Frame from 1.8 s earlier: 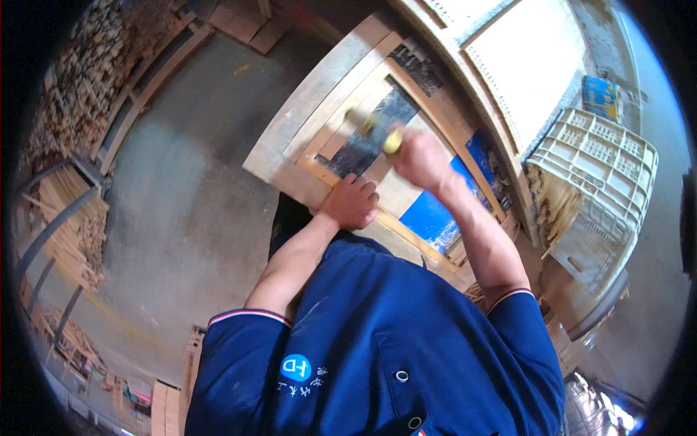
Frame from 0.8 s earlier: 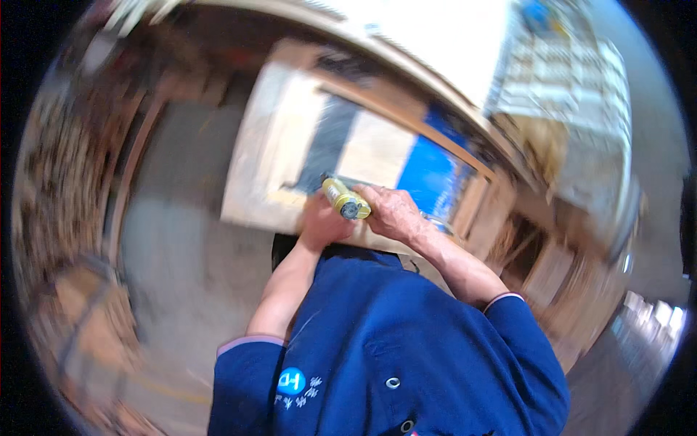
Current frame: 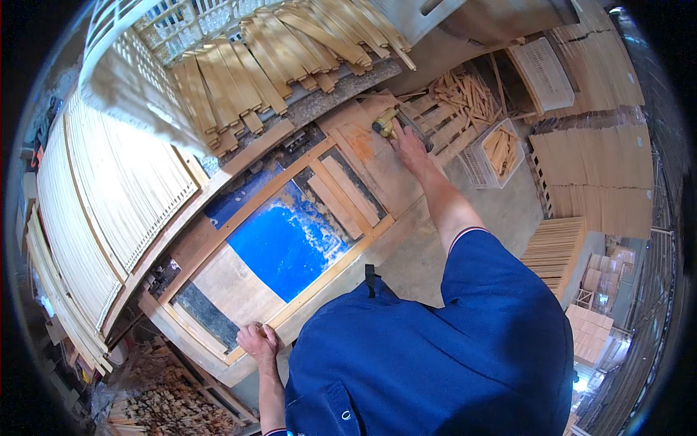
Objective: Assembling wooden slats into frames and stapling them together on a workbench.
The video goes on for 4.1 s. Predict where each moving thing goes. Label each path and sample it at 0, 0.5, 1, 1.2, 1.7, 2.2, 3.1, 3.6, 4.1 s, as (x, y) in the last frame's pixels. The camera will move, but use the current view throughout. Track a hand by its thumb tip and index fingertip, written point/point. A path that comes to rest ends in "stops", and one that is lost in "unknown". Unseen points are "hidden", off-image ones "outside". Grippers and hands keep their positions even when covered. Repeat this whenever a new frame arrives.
rectangular wooden frame: (278, 249) (278, 249) (265, 242) (263, 248) (423, 253) (408, 236) hidden hidden hidden
long wooden slat: hidden hidden hidden hidden hidden hidden hidden (87, 232) (91, 190)
left hand: (265, 326)/(258, 324) (265, 325)/(259, 325) (269, 320)/(259, 322) (267, 326)/(258, 327) (388, 298)/(391, 289) (360, 312)/(365, 298) (308, 318)/(300, 308) (144, 275)/(142, 273) (119, 213)/(121, 215)
right hand: (393, 140)/(397, 119) (354, 143)/(353, 137) (250, 228)/(249, 205) (282, 251)/(280, 231) (411, 294)/(420, 271) (416, 235)/(418, 230) (398, 205)/(393, 205) (417, 224)/(416, 227) (400, 264)/(399, 263)

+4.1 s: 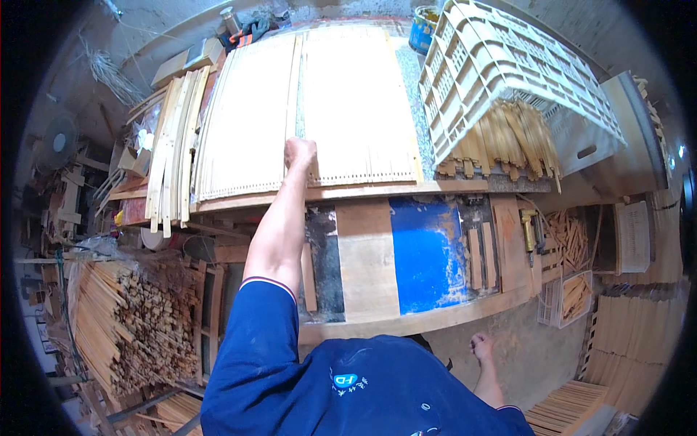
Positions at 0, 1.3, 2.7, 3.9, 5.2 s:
long wooden slat: (304, 109) (407, 299) (402, 315) stops
long wooden slat: hidden hidden (210, 116) (388, 227) (398, 219)
left hand: (309, 146)/(305, 149) (364, 316)/(364, 299) (198, 186)/(199, 197) (381, 287)/(375, 275) (503, 137)/(487, 143)
right hand: (472, 336)/(470, 337) (433, 294)/(437, 289) (425, 288)/(428, 281) (395, 228)/(399, 220) (515, 138)/(521, 145)

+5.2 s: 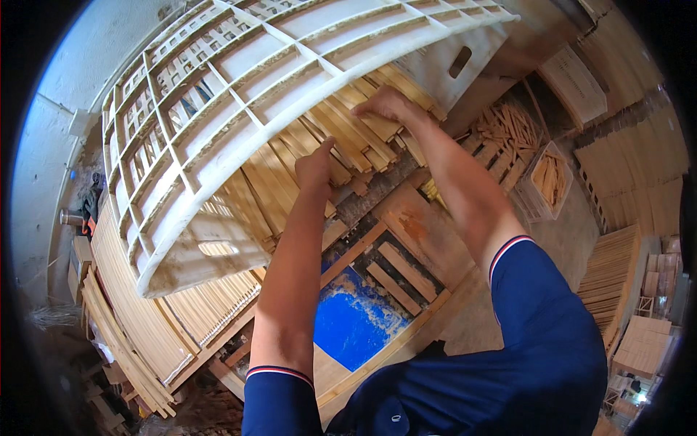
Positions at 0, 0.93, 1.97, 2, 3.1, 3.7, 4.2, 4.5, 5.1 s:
bundle of short wooden slats: (354, 133) (343, 155) (313, 344) (311, 346) (314, 336) (314, 336) (314, 336) (311, 335) (307, 337)
short wooden slat: hidden hidden (327, 382) (322, 377) (258, 390) stops
short wooden slat: hidden hidden hidden hidden (360, 300) (391, 257) (389, 260) (398, 282) (398, 282)
left hand: (330, 138)/(323, 154) (348, 162)/(335, 155) (342, 358)/(355, 354) (344, 356)/(354, 353) (278, 395)/(265, 390) (326, 388)/(305, 380) (324, 377)/(305, 366) (326, 373)/(306, 363) (337, 380)/(320, 370)
right hand: (354, 115)/(372, 110) (353, 146)/(347, 138) (319, 340)/(307, 328) (320, 341)/(307, 329) (389, 307)/(383, 293) (406, 271)/(403, 257) (401, 267)/(399, 257) (318, 320)/(310, 302) (309, 347)/(306, 330)

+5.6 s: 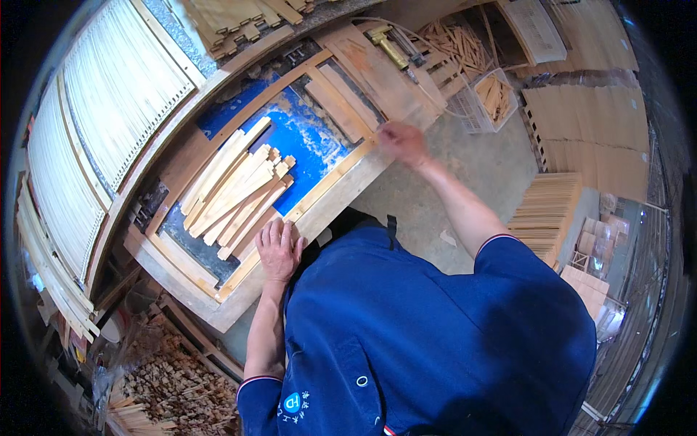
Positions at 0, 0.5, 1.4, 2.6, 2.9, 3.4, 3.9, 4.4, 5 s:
yellow pneumatic staple gun: (393, 47) (386, 44) (338, 55) (399, 143) (392, 142) (212, 183) (145, 229) (180, 281) (230, 300)
left hand: (301, 238)/(288, 221) (307, 217)/(292, 204) (306, 215)/(290, 202) (305, 214)/(290, 201) (303, 216)/(287, 204) (290, 232)/(277, 224) (281, 240)/(263, 231) (286, 235)/(274, 228) (288, 241)/(271, 224)
right hand: (379, 136)/(379, 127) (384, 62)/(393, 45) (339, 63)/(349, 61) (418, 144)/(401, 134) (416, 141)/(396, 131) (233, 180)/(237, 171) (154, 220)/(157, 214) (208, 270)/(195, 257) (259, 284)/(236, 278)

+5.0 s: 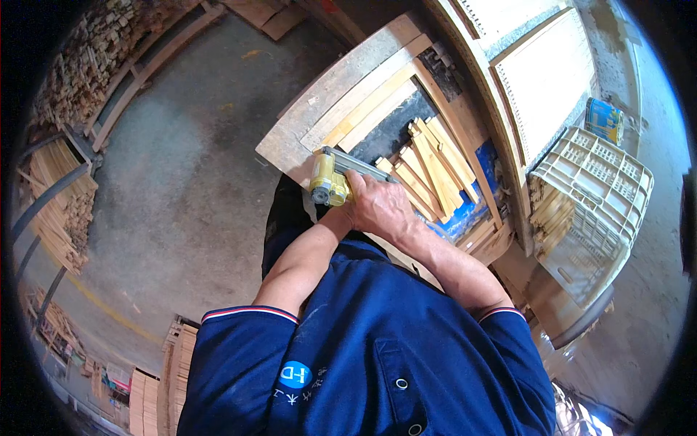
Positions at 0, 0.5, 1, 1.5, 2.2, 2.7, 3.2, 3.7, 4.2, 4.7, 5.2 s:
yellow pneumatic staple gun: (340, 179) (344, 178) (464, 225) (488, 262) stops
rectangular wooden frame: hidden hidden hidden hidden (443, 186) (467, 204) (521, 312) (425, 312) (412, 269) hidden hidden
left hand: (381, 223)/(386, 198) (378, 222)/(386, 196) (373, 207)/(374, 198) (360, 193)/(366, 186) (358, 190)/(361, 184) (370, 199)/(371, 187) (464, 278)/(469, 268) (377, 301)/(377, 299) (391, 257)/(397, 249) (381, 253)/(381, 240) (464, 90)/(458, 75)
right hand: (348, 206)/(353, 176) (356, 199)/(358, 175) (449, 242)/(459, 224) (471, 262)/(483, 261) (473, 193)/(484, 187) (495, 230)/(505, 230) (490, 364)/(499, 375) (435, 316)/(434, 314) (418, 269)/(415, 265) (415, 268)/(412, 262) (394, 281)/(393, 279)

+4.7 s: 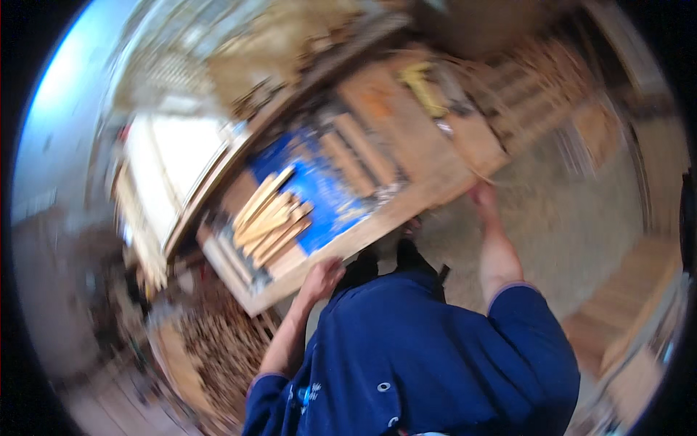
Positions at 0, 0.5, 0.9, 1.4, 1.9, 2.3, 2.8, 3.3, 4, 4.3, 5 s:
long wooden slat: hidden (155, 177) (156, 170) (152, 160) (145, 198) (189, 189) (287, 265) (288, 263) (294, 263) stops
long wooden slat: hidden hidden hidden hidden hidden hidden hidden hidden (147, 213) (144, 204) (144, 197)
left hand: (340, 272)/(338, 261) (204, 218)/(202, 217) (186, 180)/(189, 181) (190, 153)/(192, 162) (176, 201)/(184, 203) (237, 270)/(244, 272) (282, 269)/(277, 265) (268, 277)/(265, 274) (164, 231)/(167, 232) (162, 226)/(166, 231) (157, 214)/(160, 217)
right hand: (475, 174)/(472, 171) (480, 210)/(480, 208) (449, 246)/(452, 242) (427, 241)/(433, 232) (393, 217)/(398, 203) (188, 265)/(162, 264) (310, 242)/(312, 235) (322, 235)/(325, 230) (328, 250)/(331, 241) (329, 250)/(332, 244) (336, 255)/(341, 247)

